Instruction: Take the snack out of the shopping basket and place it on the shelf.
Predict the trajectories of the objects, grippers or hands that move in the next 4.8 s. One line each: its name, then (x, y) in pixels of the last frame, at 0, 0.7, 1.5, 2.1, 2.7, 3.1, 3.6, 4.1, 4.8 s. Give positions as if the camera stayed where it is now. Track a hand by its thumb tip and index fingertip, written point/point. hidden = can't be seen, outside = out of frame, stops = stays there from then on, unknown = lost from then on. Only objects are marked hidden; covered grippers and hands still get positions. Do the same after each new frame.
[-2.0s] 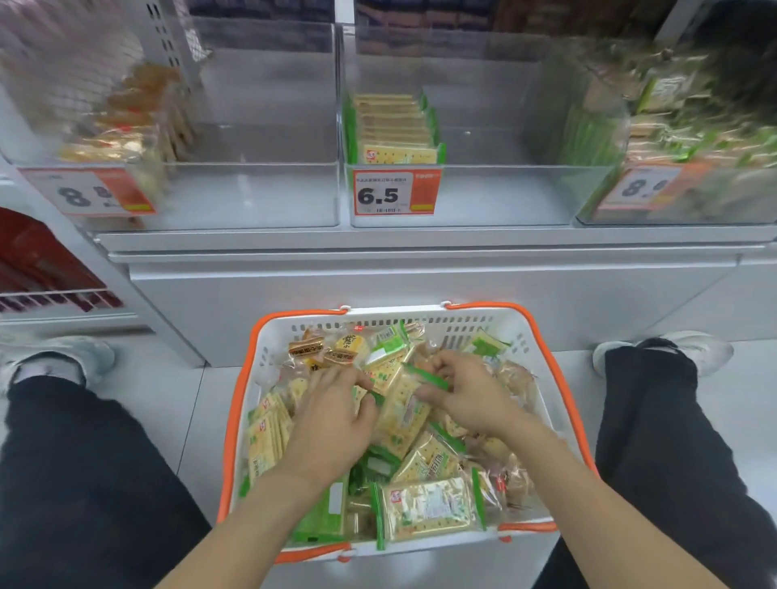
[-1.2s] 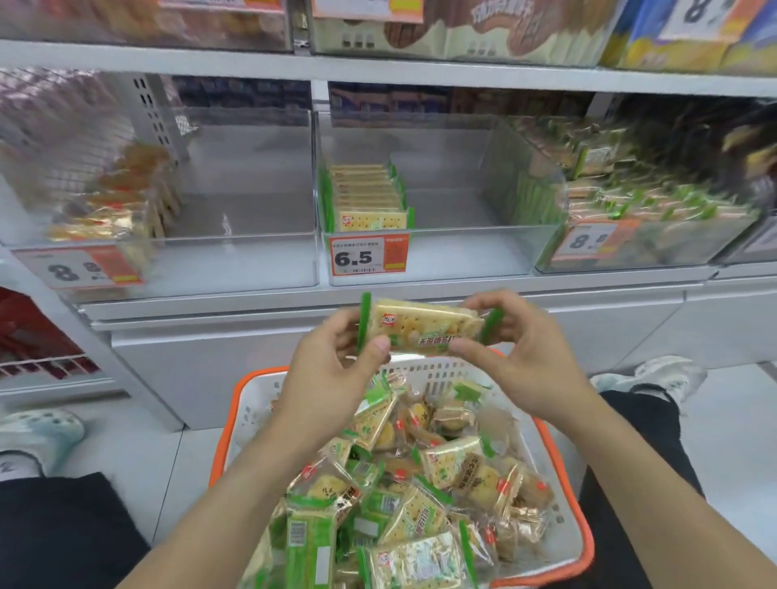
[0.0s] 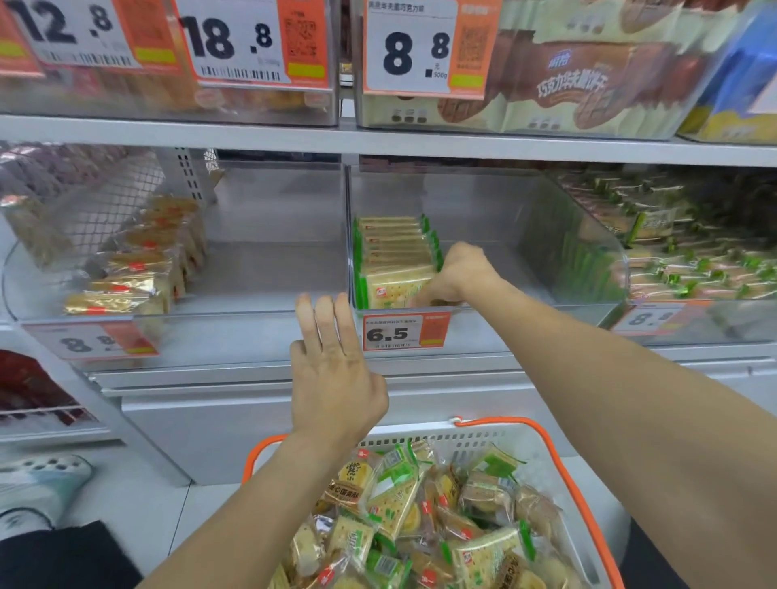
green-edged cracker packet: outside outside outside (482, 550) (500, 420) (444, 265) (393, 290) (407, 295) (407, 295)
left hand: (362, 379)/(333, 307) (351, 372)/(335, 300) outside (464, 578)/(437, 545) (460, 441)/(444, 413) (376, 351)/(340, 319) (365, 372)/(334, 313) (365, 373)/(338, 305) outside
right hand: (403, 303)/(443, 279) (466, 257)/(467, 255) (462, 582)/(467, 570) (551, 565)/(522, 556) (522, 430)/(528, 408) (467, 256)/(466, 248) (417, 301)/(431, 293) (434, 376)/(448, 382) outside

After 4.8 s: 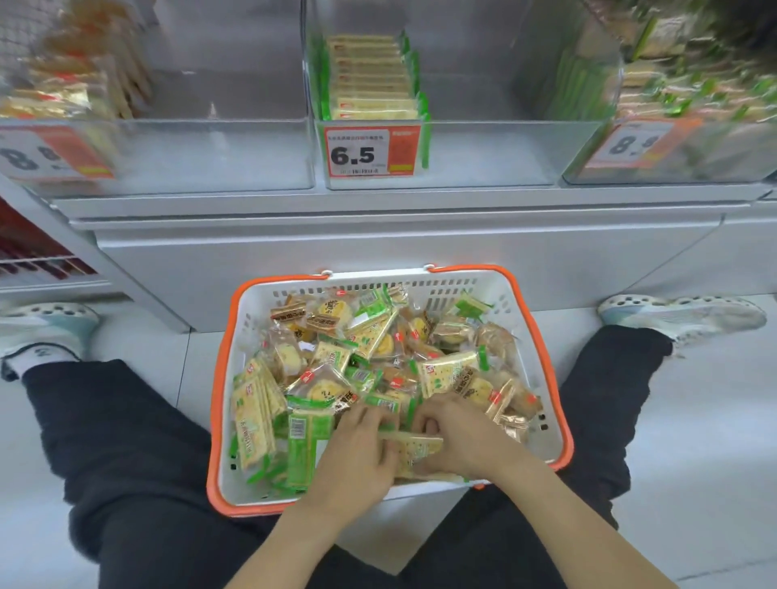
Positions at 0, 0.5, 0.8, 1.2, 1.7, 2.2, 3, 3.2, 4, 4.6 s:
green-edged cracker packet: (413, 452) (438, 413) (421, 398) (431, 351) (456, 85) (369, 124) (375, 116) stops
green-edged cracker packet: (450, 372) (450, 372) (450, 372) (450, 372) (450, 372) (450, 372) (450, 372) (450, 372) (438, 373) (433, 329)
left hand: (396, 435)/(397, 415) (384, 390)/(391, 387) (393, 386)/(394, 389) (431, 339)/(442, 326) (340, 165)/(302, 123) (347, 184)/(305, 134) (353, 178)/(295, 113) (338, 230)/(331, 170) (411, 394)/(409, 376) (410, 303)/(415, 297)
right hand: (414, 474)/(416, 436) (447, 397)/(452, 393) (443, 393)/(441, 377) (424, 365)/(423, 345) (465, 115)/(467, 80) (390, 127)/(379, 123) (412, 51)/(439, 86) (439, 185)/(455, 216) (451, 367)/(441, 353) (438, 316)/(442, 304)

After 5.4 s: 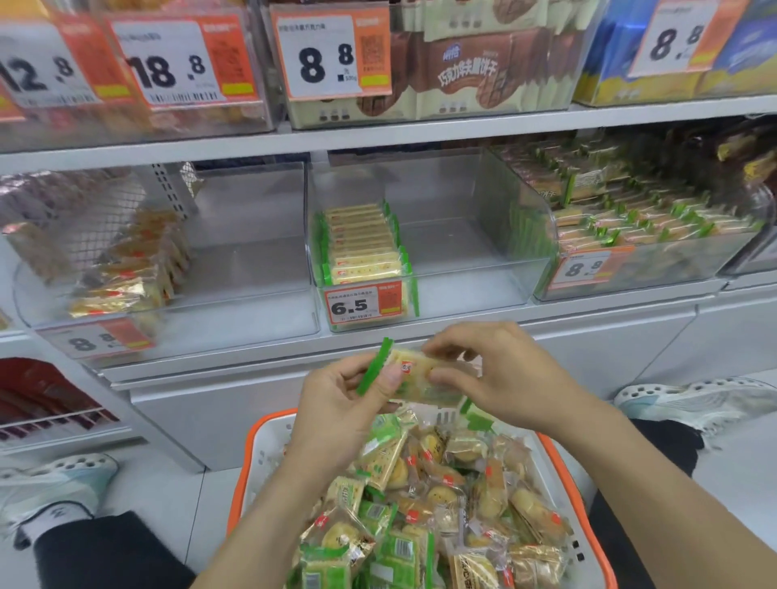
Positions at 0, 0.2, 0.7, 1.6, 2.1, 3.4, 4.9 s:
green-edged cracker packet: (419, 376) (409, 263) (358, 271) (364, 278) stops
clear-wrapped egg yolk pastry: (444, 500) (444, 500) (444, 500) (444, 500) (444, 500) (439, 502) (229, 247)
left hand: (401, 371)/(403, 357) (345, 298)/(322, 273) (331, 319)/(306, 304) (330, 330)/(307, 299) (330, 327)/(307, 296) (417, 497)/(415, 486) (181, 277)/(165, 262)
right hand: (429, 370)/(419, 350) (435, 265)/(427, 248) (377, 274)/(366, 274) (385, 294)/(403, 291) (391, 237)/(412, 231) (454, 505)/(462, 435) (200, 223)/(234, 230)

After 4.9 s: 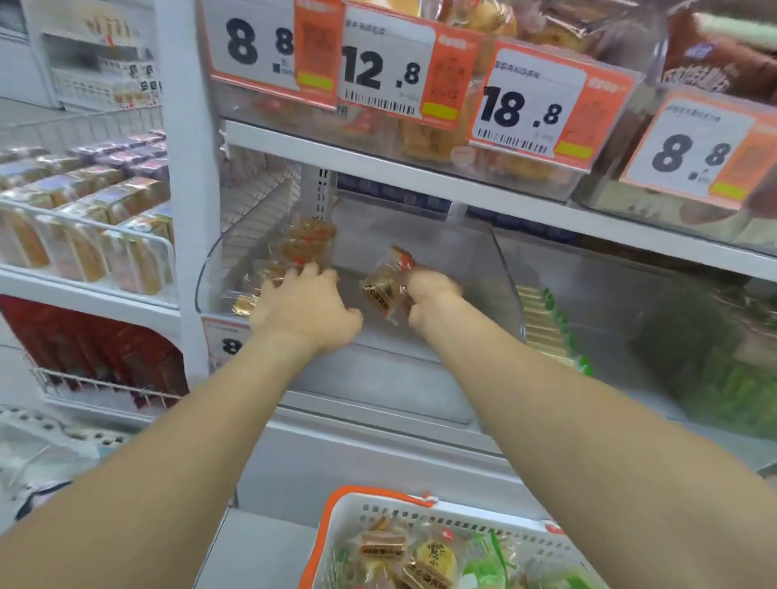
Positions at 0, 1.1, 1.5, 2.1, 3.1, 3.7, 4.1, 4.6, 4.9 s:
clear-wrapped egg yolk pastry: (388, 285) (356, 262) stops
clear-wrapped egg yolk pastry: (433, 561) (433, 561) (433, 561) (433, 561) outside outside outside (457, 385) (426, 293)
left hand: (352, 307)/(331, 281) (344, 305)/(325, 298) (331, 287)/(329, 290) outside outside outside (518, 575)/(521, 571) (358, 291)/(364, 297) (351, 297)/(324, 273)
right hand: (383, 254)/(404, 271) (372, 266)/(381, 273) (408, 325)/(396, 321) outside/(451, 558) outside outside outside/(568, 577) (485, 403)/(493, 376) (436, 294)/(449, 285)

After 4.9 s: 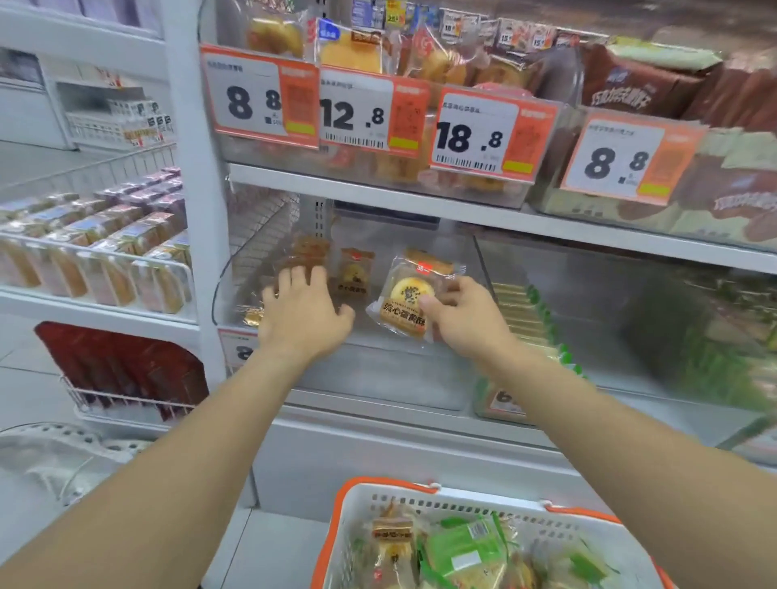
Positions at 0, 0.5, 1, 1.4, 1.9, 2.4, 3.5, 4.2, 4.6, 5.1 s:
clear-wrapped egg yolk pastry: (413, 296) (357, 283) stops
green-edged cracker packet: (465, 545) (465, 545) (465, 545) (465, 545) (465, 545) (467, 547) outside outside (710, 461) (607, 333)
left hand: (346, 304)/(322, 285) (324, 309)/(312, 292) (336, 305)/(315, 298) (334, 301)/(314, 297) (368, 398)/(379, 405) outside outside outside (590, 387)/(613, 393) (574, 367)/(545, 334)
right hand: (419, 296)/(431, 287) (362, 282)/(366, 283) (349, 309)/(370, 299) (357, 314)/(371, 306) (453, 340)/(445, 376) outside/(502, 535) outside outside (723, 480)/(740, 452) (619, 326)/(631, 326)

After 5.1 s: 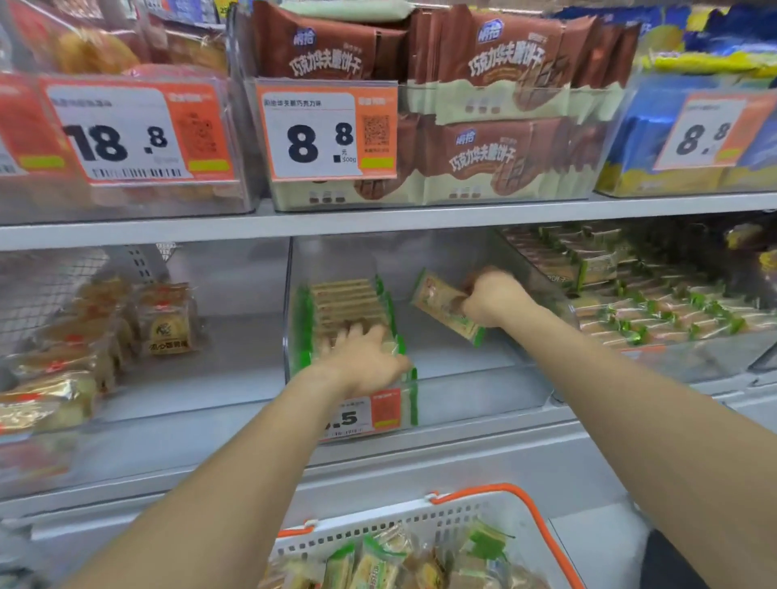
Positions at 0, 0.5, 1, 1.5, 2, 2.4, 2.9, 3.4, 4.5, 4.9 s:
green-edged cracker packet: (447, 307) (409, 290) stops
green-edged cracker packet: (376, 567) (376, 567) (376, 567) (376, 567) (376, 567) outside outside outside (492, 384) (451, 303)
left hand: (407, 357)/(385, 327) (404, 355)/(384, 325) (402, 355)/(386, 327) (389, 353)/(394, 357) outside outside outside outside (394, 351)/(401, 352) (394, 348)/(367, 336)
right hand: (453, 299)/(469, 294) (422, 285)/(440, 269) (434, 296)/(427, 273) (450, 350)/(456, 343) outside outside/(371, 556) outside outside (505, 394)/(523, 369) (455, 304)/(458, 303)

